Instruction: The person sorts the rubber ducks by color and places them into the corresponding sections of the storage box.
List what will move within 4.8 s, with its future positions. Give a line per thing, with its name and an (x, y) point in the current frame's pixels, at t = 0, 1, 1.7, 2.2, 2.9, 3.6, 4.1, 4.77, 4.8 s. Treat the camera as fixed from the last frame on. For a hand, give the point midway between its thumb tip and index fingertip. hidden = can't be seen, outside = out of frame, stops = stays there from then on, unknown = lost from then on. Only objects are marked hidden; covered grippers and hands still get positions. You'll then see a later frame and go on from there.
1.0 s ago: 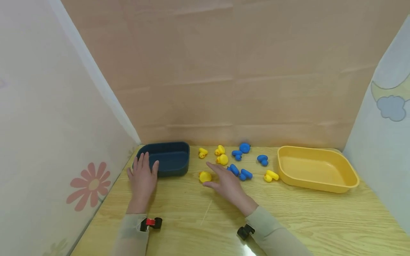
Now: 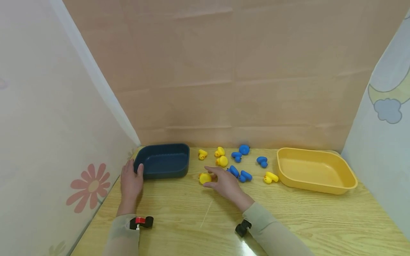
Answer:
yellow rubber duck: (205, 178) (205, 178) (204, 180) (204, 179) (205, 177) (203, 171) (198, 167) (190, 161) (190, 161)
right hand: (207, 177) (207, 179) (209, 180) (209, 180) (210, 178) (208, 172) (203, 169) (195, 163) (194, 163)

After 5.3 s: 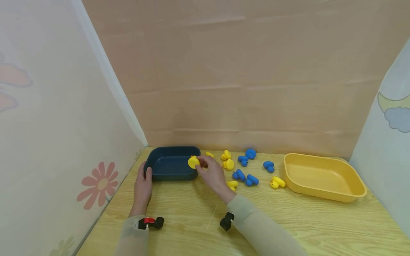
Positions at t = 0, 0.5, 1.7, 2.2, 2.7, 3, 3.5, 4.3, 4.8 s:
right hand: (198, 163) (194, 167) (194, 169) (194, 169) (202, 160) (208, 154) (210, 154) (209, 157) (209, 157)

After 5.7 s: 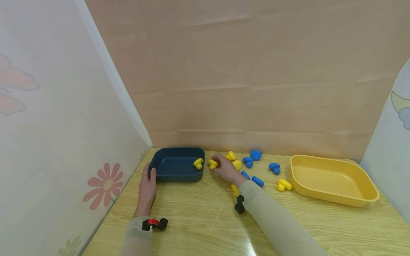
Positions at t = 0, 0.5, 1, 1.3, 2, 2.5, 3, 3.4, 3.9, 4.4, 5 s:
yellow rubber duck: (213, 164) (213, 165) (213, 164) (214, 162) (210, 158) (203, 160) (196, 164) (196, 164) (194, 172) stops
right hand: (214, 165) (214, 167) (215, 166) (216, 163) (212, 159) (204, 161) (198, 165) (198, 166) (199, 164) (208, 159) (221, 156)

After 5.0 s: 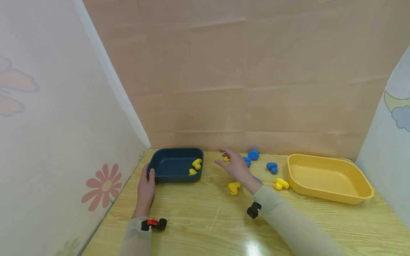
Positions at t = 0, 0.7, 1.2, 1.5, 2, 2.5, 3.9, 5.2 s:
yellow rubber duck: (234, 188) (234, 188) (234, 188) (234, 188) (234, 188) (234, 188) (231, 189) (210, 167)
right hand: (219, 156) (230, 167) (237, 179) (238, 184) (237, 188) (236, 189) (236, 188) (216, 166)

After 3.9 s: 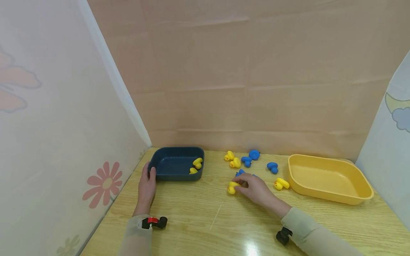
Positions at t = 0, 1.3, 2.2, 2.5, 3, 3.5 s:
yellow rubber duck: (233, 188) (212, 166) (198, 162) (196, 162) (194, 162) (197, 166)
right hand: (237, 187) (217, 165) (203, 160) (201, 161) (199, 162) unknown

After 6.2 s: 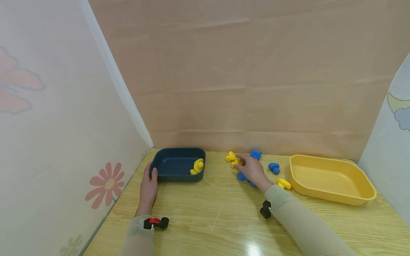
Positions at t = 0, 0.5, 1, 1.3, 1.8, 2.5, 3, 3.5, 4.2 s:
yellow rubber duck: (236, 163) (235, 164) (235, 165) (235, 164) (229, 159) (209, 159) (199, 160) (194, 163) (192, 167)
right hand: (238, 162) (238, 164) (239, 164) (239, 164) (233, 159) (212, 158) (202, 160) (197, 162) (195, 164)

